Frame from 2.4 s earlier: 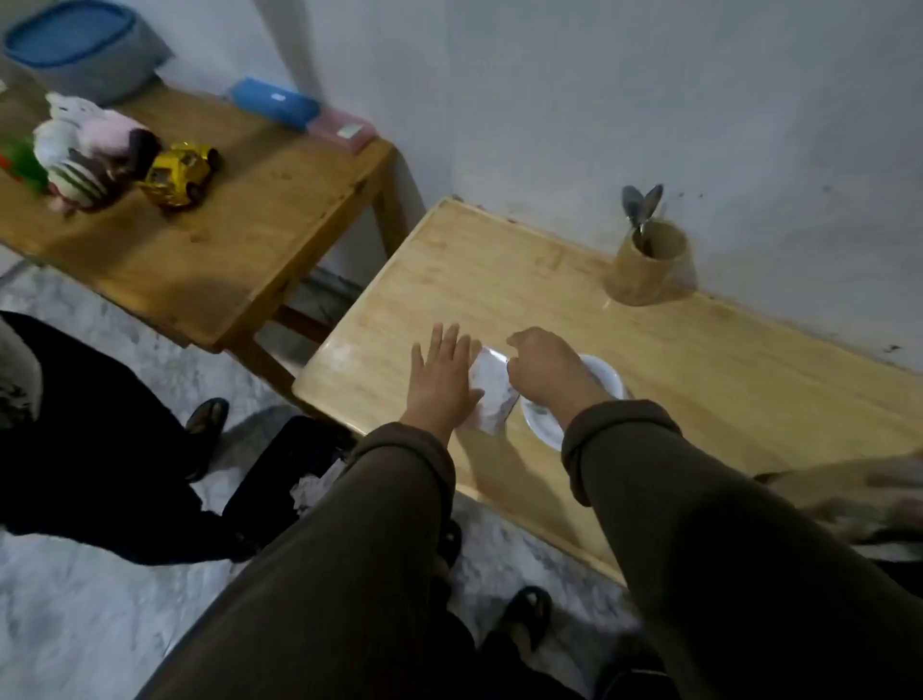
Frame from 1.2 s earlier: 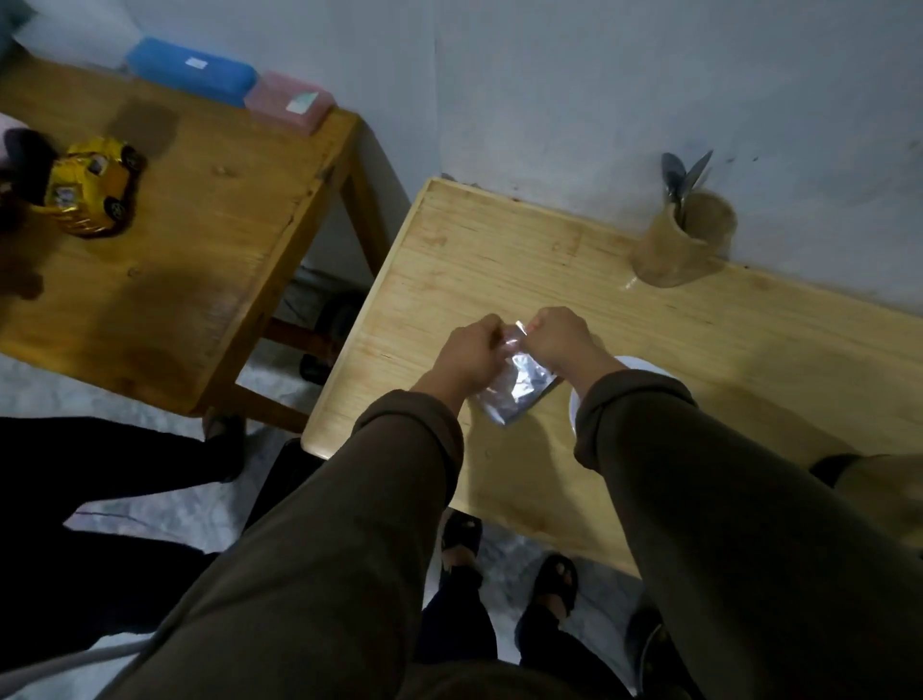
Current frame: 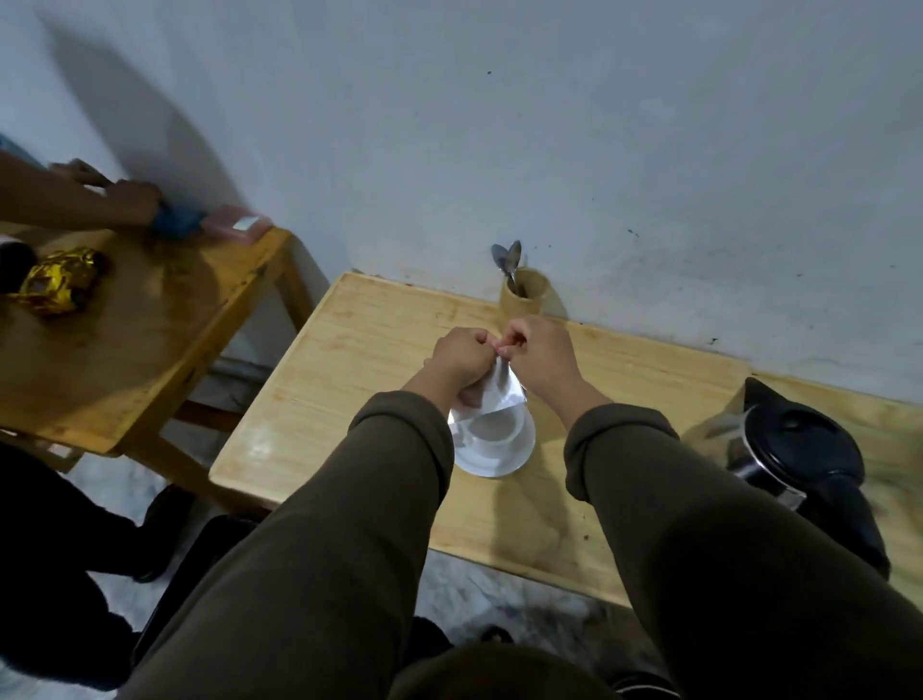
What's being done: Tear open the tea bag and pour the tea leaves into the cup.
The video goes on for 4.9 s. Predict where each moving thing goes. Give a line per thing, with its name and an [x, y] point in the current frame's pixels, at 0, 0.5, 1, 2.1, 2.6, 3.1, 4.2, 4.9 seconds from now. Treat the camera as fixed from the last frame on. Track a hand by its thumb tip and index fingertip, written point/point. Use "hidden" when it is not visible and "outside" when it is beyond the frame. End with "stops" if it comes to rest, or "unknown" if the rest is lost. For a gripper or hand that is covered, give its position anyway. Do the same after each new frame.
silver foil tea sachet: [496, 385] [462, 386] [479, 397] [478, 406] [494, 392] [492, 385] [490, 399] [467, 401]
left hand: [487, 346]/[499, 359] [467, 337]/[482, 349] [476, 354]/[484, 365] [478, 387]/[472, 401] [484, 340]/[478, 373] [473, 343]/[478, 373] [495, 338]/[485, 394] [441, 387]/[452, 380]
right hand: [504, 350]/[505, 352] [490, 383]/[490, 379] [504, 413]/[501, 409] [499, 416]/[496, 409] [512, 402]/[518, 419] [508, 398]/[516, 402] [493, 404]/[509, 403] [496, 405]/[491, 344]

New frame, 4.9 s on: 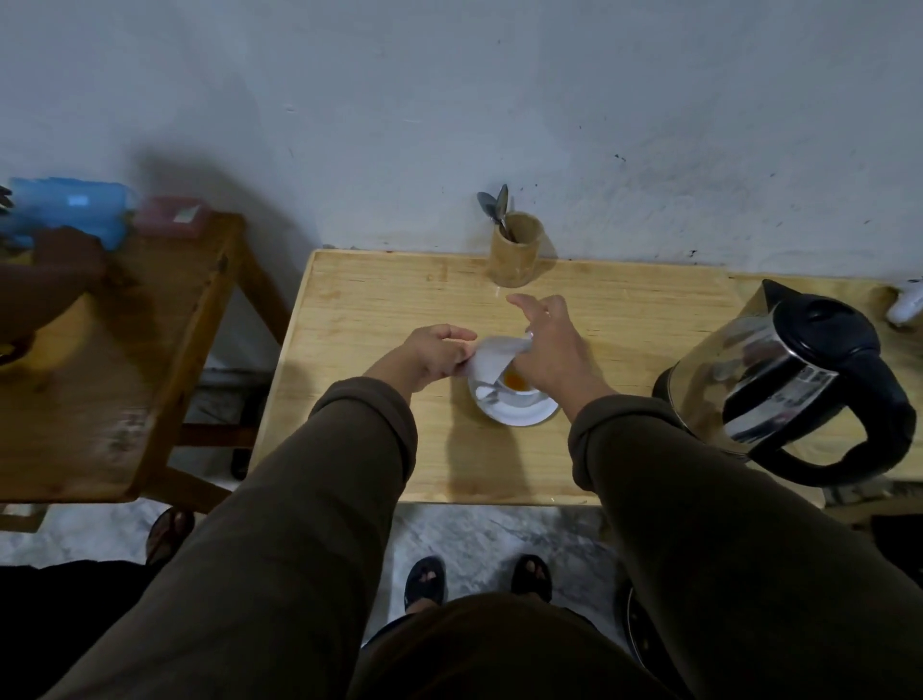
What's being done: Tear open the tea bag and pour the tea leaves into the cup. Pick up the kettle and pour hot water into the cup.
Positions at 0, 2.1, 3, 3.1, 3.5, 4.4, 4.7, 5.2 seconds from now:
silver foil tea sachet: [492, 358] [423, 396] stops
steel electric kettle with black handle: [779, 384] [762, 384] [676, 405] [672, 405] [660, 408] [670, 400] stops
left hand: [469, 351]/[475, 341] [524, 419]/[485, 390] [513, 416]/[486, 385] [511, 416]/[482, 386] [508, 417]/[477, 386] [514, 419]/[480, 387] [511, 417]/[477, 386] [507, 413]/[474, 386]
right hand: [531, 355]/[512, 296] [863, 406]/[854, 377] [724, 355]/[722, 346] [716, 355]/[715, 345] [690, 352]/[686, 340] [696, 341]/[693, 328] stops

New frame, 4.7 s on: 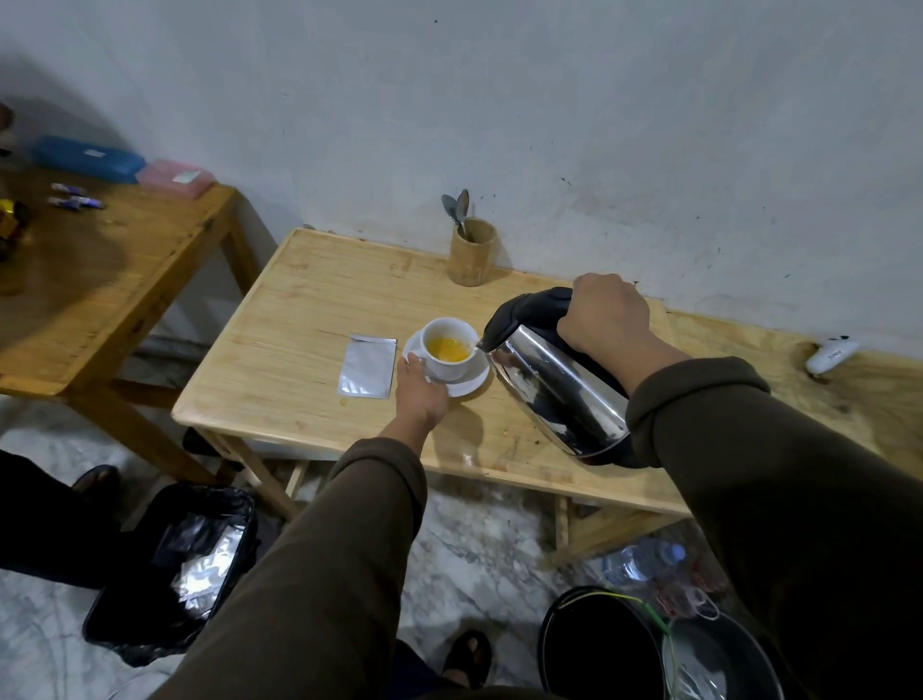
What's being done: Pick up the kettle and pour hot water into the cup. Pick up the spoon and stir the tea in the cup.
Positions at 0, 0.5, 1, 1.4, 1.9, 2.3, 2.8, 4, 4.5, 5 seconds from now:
steel electric kettle with black handle: [565, 377] [565, 376] [570, 374] [590, 353] [658, 374] [661, 378] [660, 383] [676, 385] stops
left hand: [431, 380]/[408, 351] [428, 376]/[405, 351] [433, 383]/[403, 356] [460, 388]/[421, 357] [464, 399]/[440, 372] [466, 398]/[440, 374] [469, 399]/[448, 379] [421, 346]/[414, 363] [421, 348]/[413, 366] [421, 346]/[411, 371]
right hand: [579, 311]/[580, 304] [579, 310]/[579, 304] [594, 313]/[593, 305] [662, 328]/[663, 311] [730, 404]/[735, 387] [721, 419]/[728, 401] [712, 421]/[735, 420] [485, 237]/[481, 242] [466, 219]/[475, 229] [466, 216]/[468, 219]

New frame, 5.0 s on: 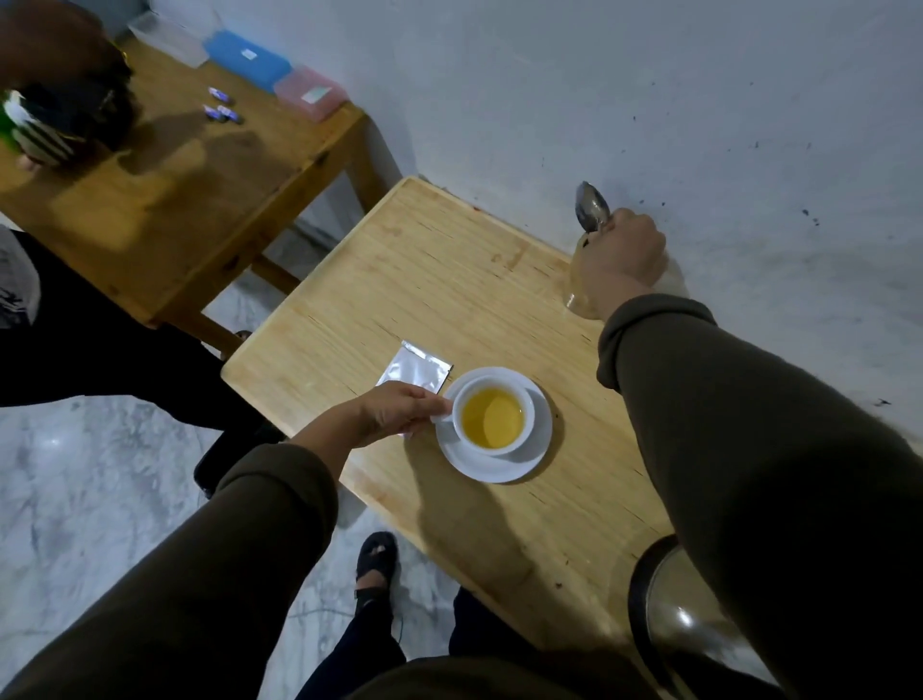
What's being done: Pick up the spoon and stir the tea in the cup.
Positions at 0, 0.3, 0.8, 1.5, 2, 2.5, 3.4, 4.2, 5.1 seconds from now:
metal spoon: [603, 224] [601, 185] [535, 351] [483, 437] [493, 415] [499, 412] [484, 418] [505, 426] [499, 416]
right hand: [602, 228]/[609, 229] [600, 190]/[598, 193] [528, 348]/[532, 337] [473, 421]/[470, 428] [509, 402]/[507, 397] [510, 400]/[502, 398] [491, 410]/[487, 410] [524, 411]/[520, 408] [507, 414]/[495, 409]

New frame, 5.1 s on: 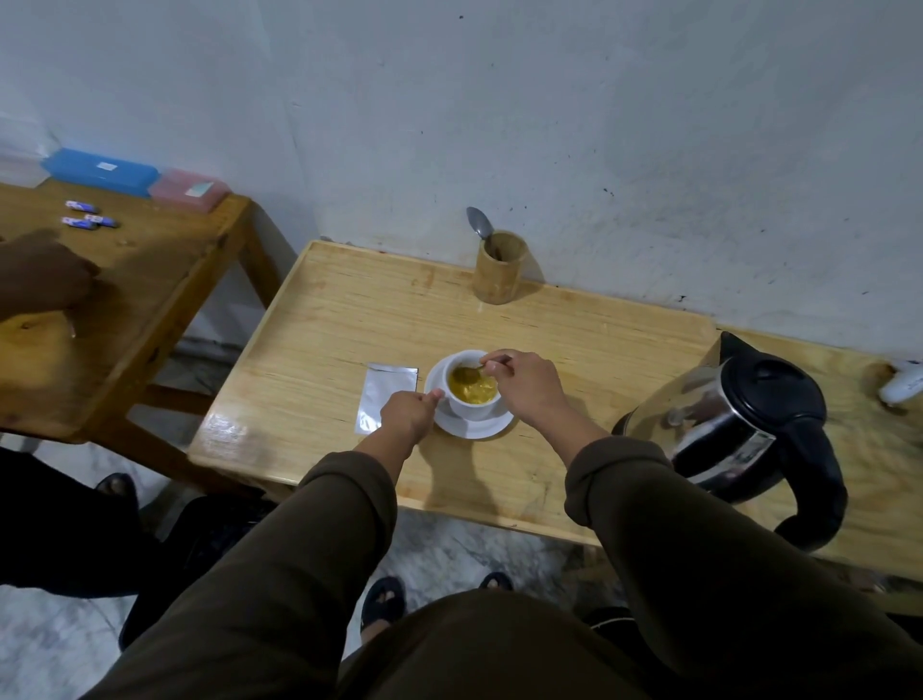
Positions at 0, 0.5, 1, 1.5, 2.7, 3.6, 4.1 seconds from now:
metal spoon: [487, 365] [488, 365] [490, 362] [493, 365] [487, 362] [470, 374] [477, 406]
right hand: [493, 360]/[480, 365] [493, 357]/[481, 360] [497, 354]/[485, 356] [498, 355]/[488, 360] [494, 355]/[481, 358] [467, 368]/[466, 378] [481, 419]/[470, 411]

